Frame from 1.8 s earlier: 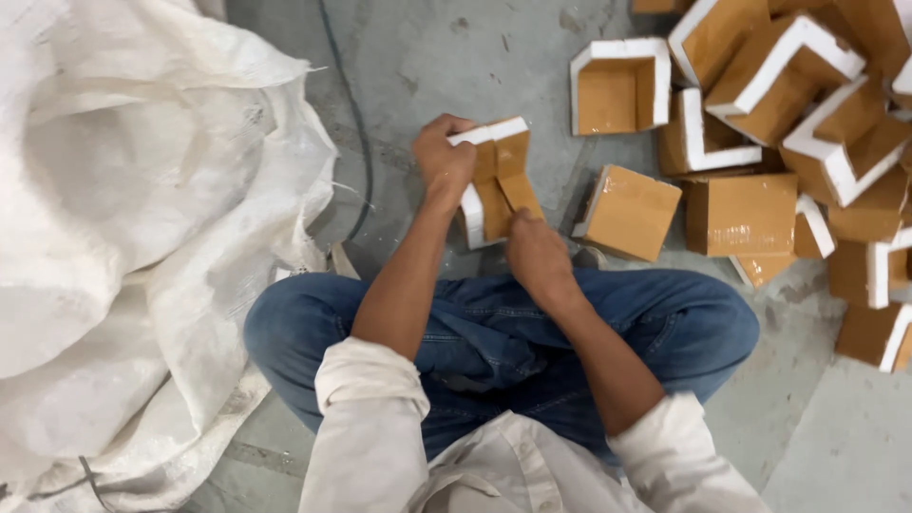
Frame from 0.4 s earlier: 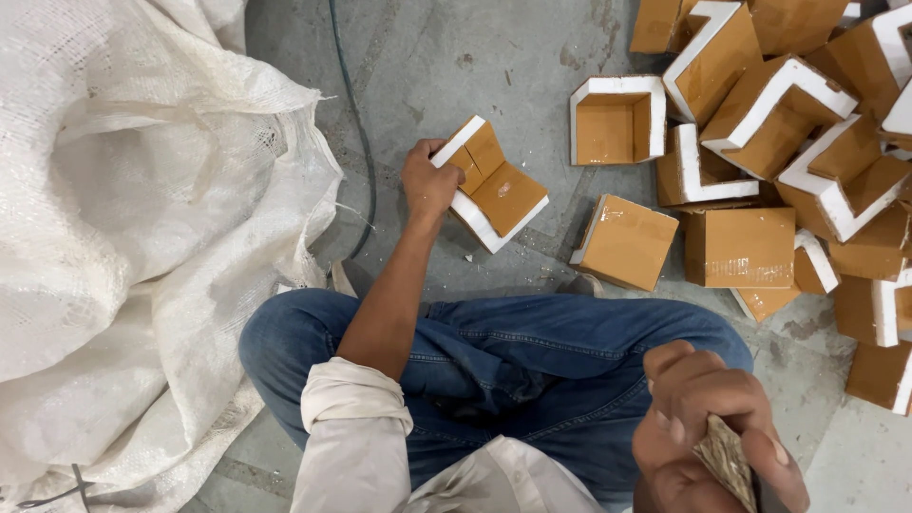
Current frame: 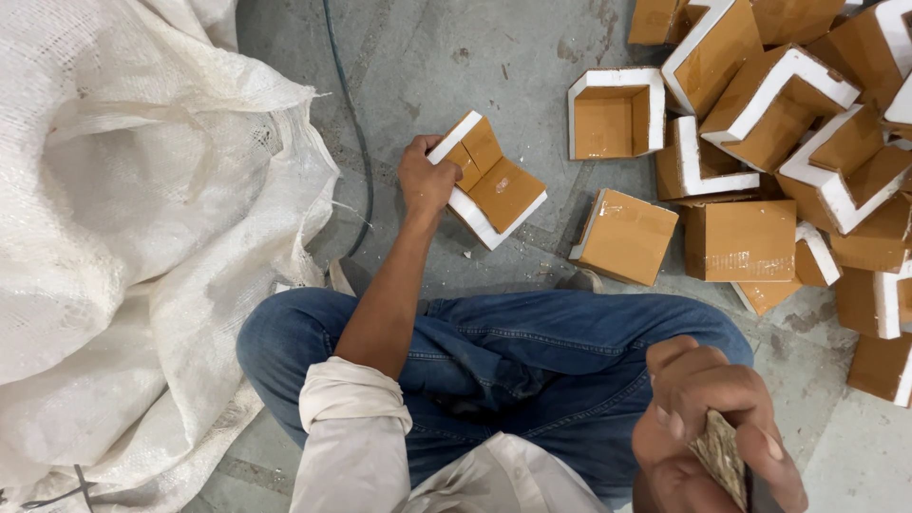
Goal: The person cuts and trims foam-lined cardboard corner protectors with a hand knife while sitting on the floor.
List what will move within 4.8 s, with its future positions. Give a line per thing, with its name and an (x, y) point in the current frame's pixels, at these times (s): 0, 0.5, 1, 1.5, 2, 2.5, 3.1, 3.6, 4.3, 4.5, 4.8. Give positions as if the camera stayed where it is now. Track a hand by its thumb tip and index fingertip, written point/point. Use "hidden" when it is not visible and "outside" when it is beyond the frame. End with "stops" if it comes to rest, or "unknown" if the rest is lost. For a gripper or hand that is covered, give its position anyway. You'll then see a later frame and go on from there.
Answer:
hand knife with wrapped handle: (724, 459) (768, 463) (754, 459) (747, 457) (727, 452) (737, 456) (708, 268) (549, 191) (499, 201) stops
foam-lined cardboard corner protector: (486, 180) (485, 182) (486, 181) (487, 181) (485, 180) (485, 181) (483, 189) (457, 132) (463, 153) stops
left hand: (455, 169)/(442, 142) (456, 172)/(444, 143) (455, 171)/(444, 142) (457, 171)/(445, 142) (456, 170)/(443, 141) (455, 171)/(444, 141) (456, 163)/(432, 129) (486, 188)/(462, 134) (461, 185)/(463, 182) (465, 188)/(463, 184) (468, 194)/(466, 182)
right hand: (743, 483)/(695, 432) (715, 471)/(808, 444) (744, 487)/(739, 432) (739, 493)/(752, 432) (768, 419)/(691, 424) (774, 427)/(699, 426) (683, 309)/(658, 263) (547, 214)/(539, 216) (502, 228)/(508, 225) stops

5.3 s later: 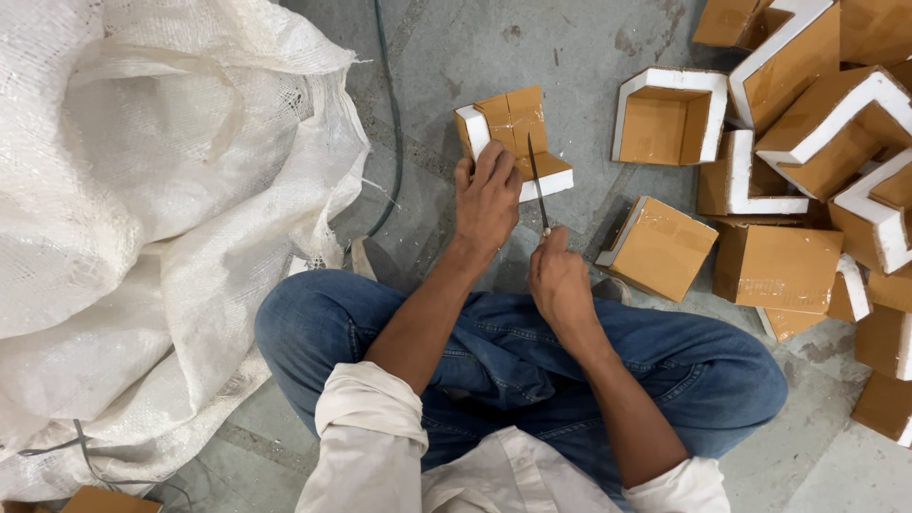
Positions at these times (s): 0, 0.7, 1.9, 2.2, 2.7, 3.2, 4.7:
hand knife with wrapped handle: (542, 208) (532, 184) (541, 173) (550, 192) (546, 178) (558, 168) (547, 188)
foam-lined cardboard corner protector: (512, 144) (500, 128) (500, 132) (500, 132) (496, 129) (499, 125) (502, 125)
left hand: (510, 189)/(512, 174) (501, 174)/(510, 151) (495, 171)/(502, 156) (495, 178)/(501, 159) (500, 176)/(505, 152) stops
right hand: (539, 245)/(550, 244) (533, 226)/(547, 222) (523, 198)/(529, 212) (530, 221)/(533, 237) (538, 205)/(531, 227) (526, 173)/(517, 190) (513, 195)/(514, 207)

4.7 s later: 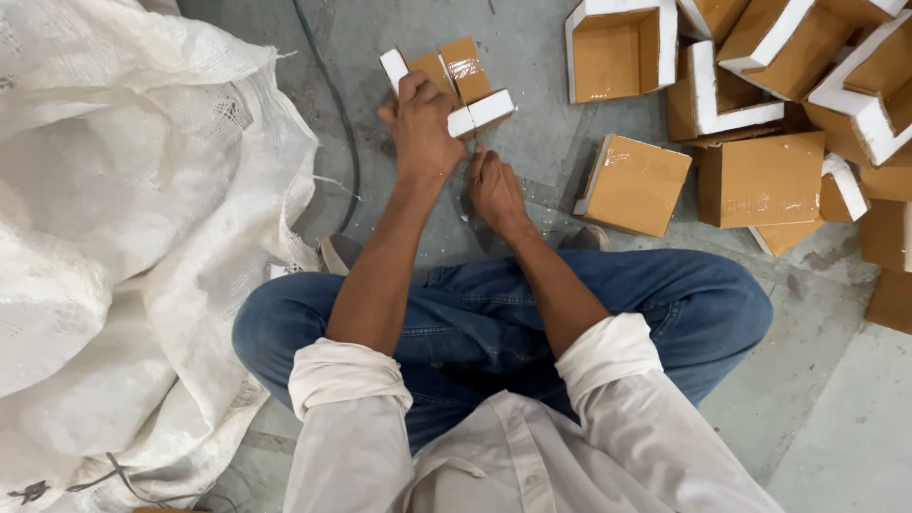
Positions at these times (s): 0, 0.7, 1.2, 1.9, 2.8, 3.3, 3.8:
hand knife with wrapped handle: (476, 141) (552, 155) (558, 184) stops
foam-lined cardboard corner protector: (445, 90) (444, 87) (525, 96) (481, 80) (463, 90) (476, 77) (488, 86)
narrow L-shaped foam and cardboard strip: hidden hidden hidden (613, 86) (557, 185) (563, 224) hidden
left hand: (456, 137)/(455, 117) (448, 144)/(449, 118) (507, 152)/(514, 134) (507, 153)/(490, 120) (468, 145)/(471, 129) (495, 130)/(463, 91) (514, 140)/(484, 96)
right hand: (478, 159)/(483, 171) (545, 146)/(566, 154) (549, 101)/(550, 100) (597, 101)/(579, 101) (559, 188)/(574, 166) (557, 227)/(556, 186) unknown

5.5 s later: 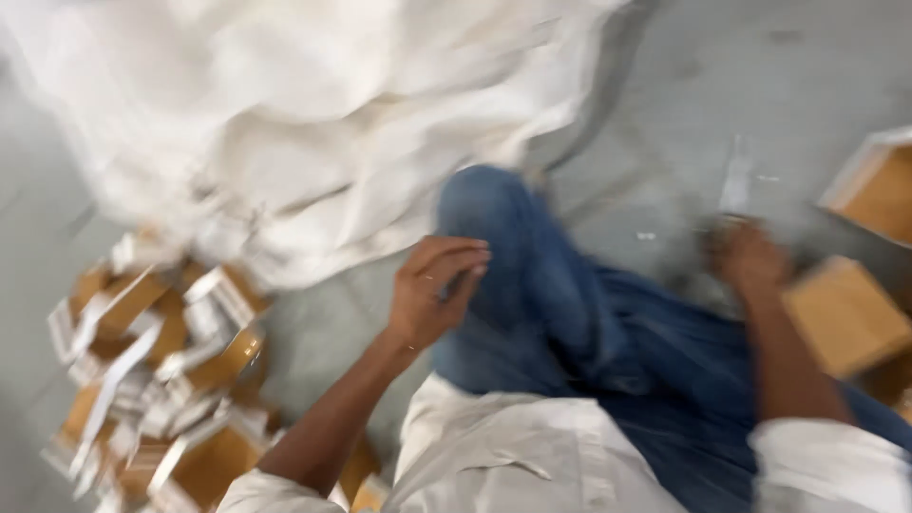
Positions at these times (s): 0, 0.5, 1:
left hand: (473, 265)/(475, 251) (262, 405)/(227, 410) (324, 421)/(318, 392)

